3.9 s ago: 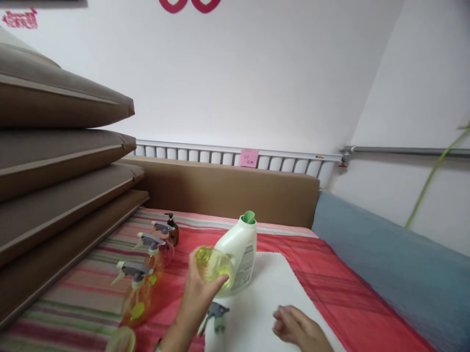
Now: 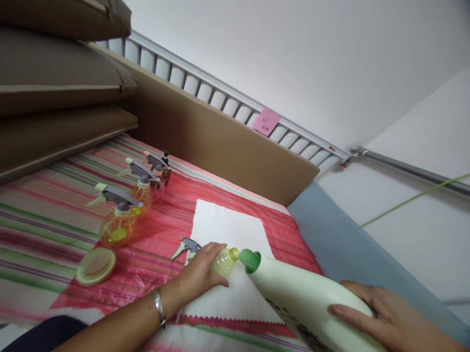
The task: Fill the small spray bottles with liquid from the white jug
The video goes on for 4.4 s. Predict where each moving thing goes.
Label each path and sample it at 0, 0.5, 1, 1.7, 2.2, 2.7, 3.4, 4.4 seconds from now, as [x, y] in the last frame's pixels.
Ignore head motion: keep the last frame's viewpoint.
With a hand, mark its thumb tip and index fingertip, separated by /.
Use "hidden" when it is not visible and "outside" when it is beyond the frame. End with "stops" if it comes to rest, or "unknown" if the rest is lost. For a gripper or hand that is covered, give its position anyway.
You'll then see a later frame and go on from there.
right hand: [330, 303]/[327, 311] [332, 309]/[331, 315] [334, 310]/[335, 318] [337, 313]/[335, 316] [343, 319]/[339, 318] [339, 313]/[343, 316] [336, 309]/[334, 310] [341, 315]/[336, 311]

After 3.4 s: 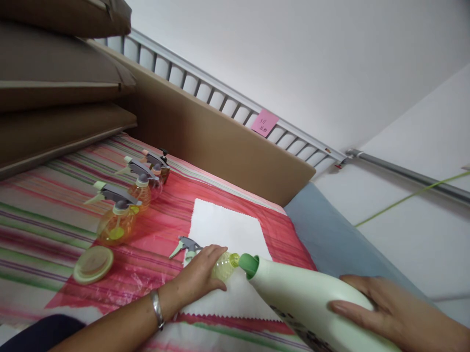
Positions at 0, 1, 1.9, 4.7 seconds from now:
white detergent jug: [313, 307] [311, 305] [311, 304] [301, 264]
small yellow spray bottle: [224, 267] [223, 267] [224, 267] [213, 244]
left hand: [224, 290]/[230, 250] [225, 290]/[230, 249] [224, 290]/[229, 250] [217, 253]/[214, 226]
right hand: [330, 304]/[328, 306] [334, 310]/[329, 306] [331, 308]/[332, 308] [315, 248]/[313, 270]

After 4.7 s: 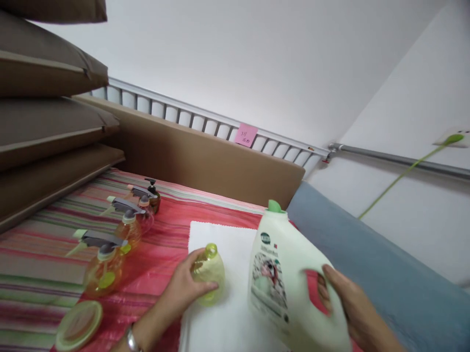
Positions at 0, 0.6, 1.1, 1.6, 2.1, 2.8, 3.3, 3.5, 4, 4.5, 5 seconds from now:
white detergent jug: [292, 284] [241, 232] [229, 232] stops
small yellow spray bottle: [209, 274] [176, 243] [172, 244] [189, 254] [212, 284] stops
grey and green spray head: [187, 278] [187, 278] [188, 279] [250, 250] [284, 247] [235, 257] [229, 263] [230, 262] [229, 263] [231, 259] [234, 263]
left hand: [214, 283]/[208, 252] [182, 242]/[173, 224] [181, 245]/[170, 225] [198, 265]/[188, 236] [220, 310]/[213, 264] [221, 312]/[213, 266] stops
right hand: [312, 258]/[317, 284] [254, 238]/[252, 249] [197, 279]/[200, 278] [238, 258]/[250, 244] [264, 253]/[285, 230] [225, 263]/[243, 241] [217, 270]/[236, 247] [216, 270]/[235, 250] [224, 277]/[226, 261] [219, 277]/[222, 259] [217, 274]/[220, 261]

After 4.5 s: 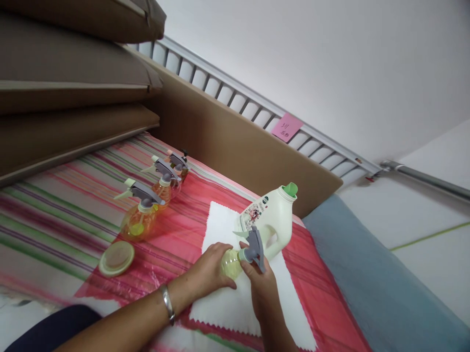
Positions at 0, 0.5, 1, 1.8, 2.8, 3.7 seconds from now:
grey and green spray head: [253, 246] [255, 250] [254, 251] [254, 253] [244, 257] [249, 251]
right hand: [244, 259]/[246, 243] [243, 256]/[243, 245] [241, 256]/[243, 242] [258, 265]/[252, 237] [247, 263]/[230, 227] [246, 246]/[242, 221]

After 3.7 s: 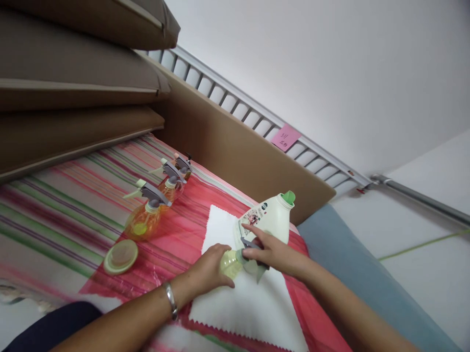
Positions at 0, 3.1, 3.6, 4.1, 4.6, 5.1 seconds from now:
small yellow spray bottle: [231, 264] hidden hidden [300, 239] stops
grey and green spray head: [253, 253] hidden hidden [317, 231] stops
small yellow spray bottle: [143, 221] [143, 221] [143, 221] [184, 220] [232, 263] [227, 260]
grey and green spray head: [151, 194] [151, 194] [151, 194] [208, 190] [256, 240] [244, 230]
right hand: [248, 249]/[244, 225] [181, 269]/[177, 255] [156, 202]/[164, 188] [208, 196]/[207, 203] [258, 243]/[256, 252] [237, 240]/[241, 239]

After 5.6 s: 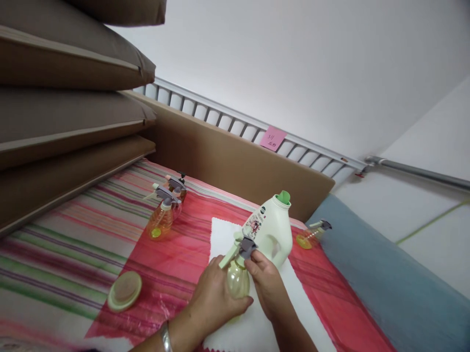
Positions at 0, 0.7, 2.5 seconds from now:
small yellow spray bottle: [237, 281] [235, 280] [228, 288]
grey and green spray head: [245, 249] [254, 258] [212, 242]
left hand: [246, 298]/[238, 261] [243, 295]/[236, 259] [235, 273]/[236, 252]
right hand: [243, 258]/[239, 250] [240, 264]/[241, 244] [236, 259]/[227, 263]

